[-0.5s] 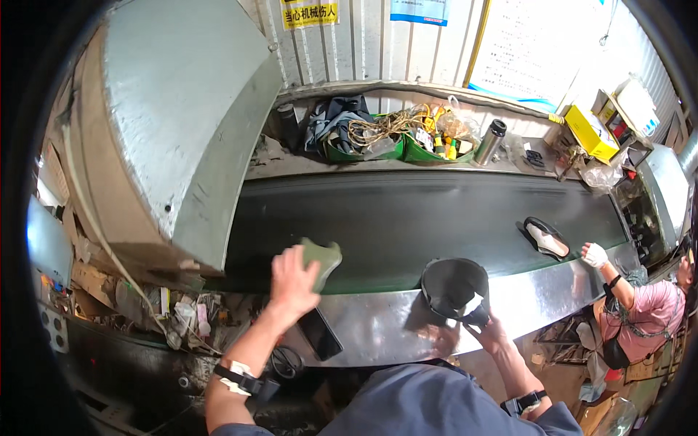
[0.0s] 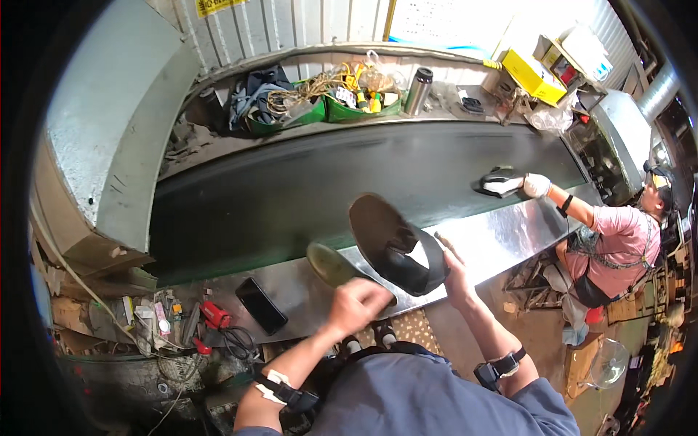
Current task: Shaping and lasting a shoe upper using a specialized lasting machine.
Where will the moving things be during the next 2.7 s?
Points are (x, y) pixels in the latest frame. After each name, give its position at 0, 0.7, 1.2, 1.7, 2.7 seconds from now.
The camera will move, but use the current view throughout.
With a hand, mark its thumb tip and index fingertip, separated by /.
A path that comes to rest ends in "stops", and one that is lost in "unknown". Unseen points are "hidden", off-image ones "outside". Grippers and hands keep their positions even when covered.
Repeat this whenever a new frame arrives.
green shoe last: (342, 275) (376, 294) (399, 312) (401, 343) outside
black leather shoe upper: (394, 246) (347, 268) (370, 294) (362, 318) outside
left hand: (381, 299)/(378, 296) (313, 234)/(311, 242) (350, 267)/(326, 271) (320, 301)/(310, 306) outside
right hand: (443, 254)/(437, 243) (373, 310)/(390, 275) (404, 331)/(403, 297) (389, 313)/(380, 288) outside

